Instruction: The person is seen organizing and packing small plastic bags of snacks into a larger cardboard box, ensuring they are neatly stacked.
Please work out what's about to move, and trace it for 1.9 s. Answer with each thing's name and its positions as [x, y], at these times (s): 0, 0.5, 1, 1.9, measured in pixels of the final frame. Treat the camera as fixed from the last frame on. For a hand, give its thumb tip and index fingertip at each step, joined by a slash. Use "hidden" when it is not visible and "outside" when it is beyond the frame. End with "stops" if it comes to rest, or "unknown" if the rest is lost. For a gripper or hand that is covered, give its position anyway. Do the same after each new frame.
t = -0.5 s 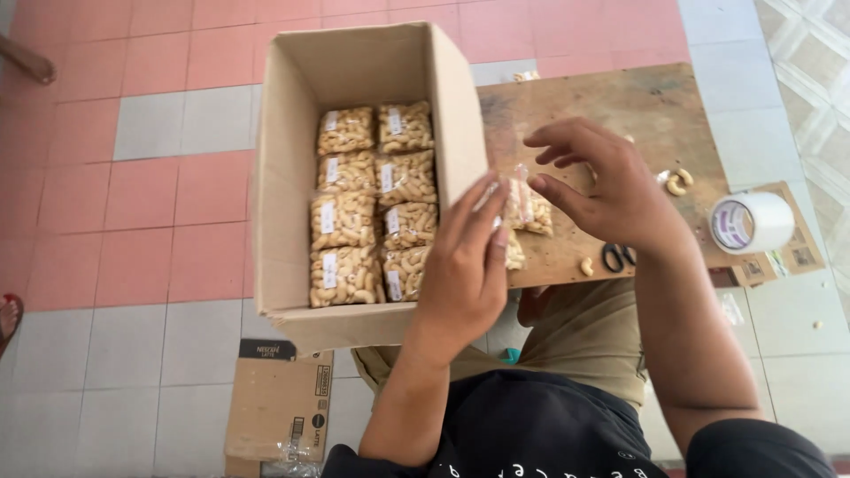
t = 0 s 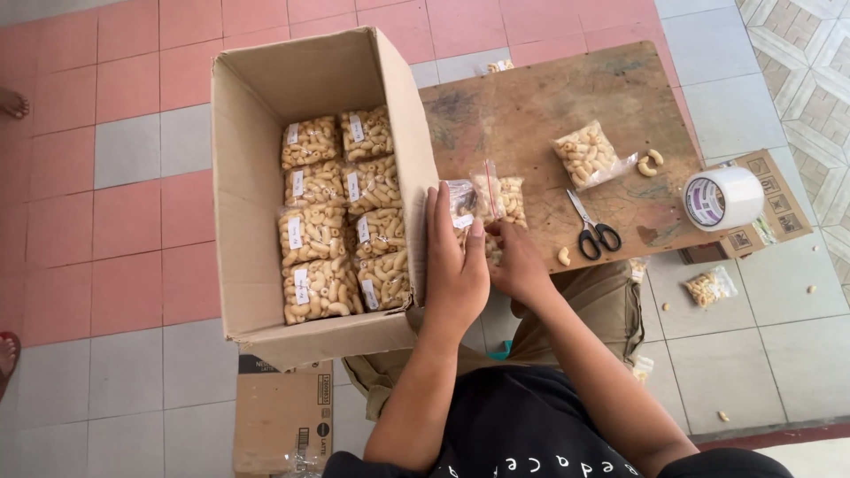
clear zip bag of cashews: [499, 200] [497, 194] [550, 197] [514, 243]
left hand: [481, 222]/[447, 183] [502, 232]/[486, 198] [533, 228]/[505, 193] [511, 228]/[516, 240]
right hand: [480, 264]/[489, 230] [481, 224]/[502, 193] [559, 193]/[565, 185] [532, 242]/[534, 239]

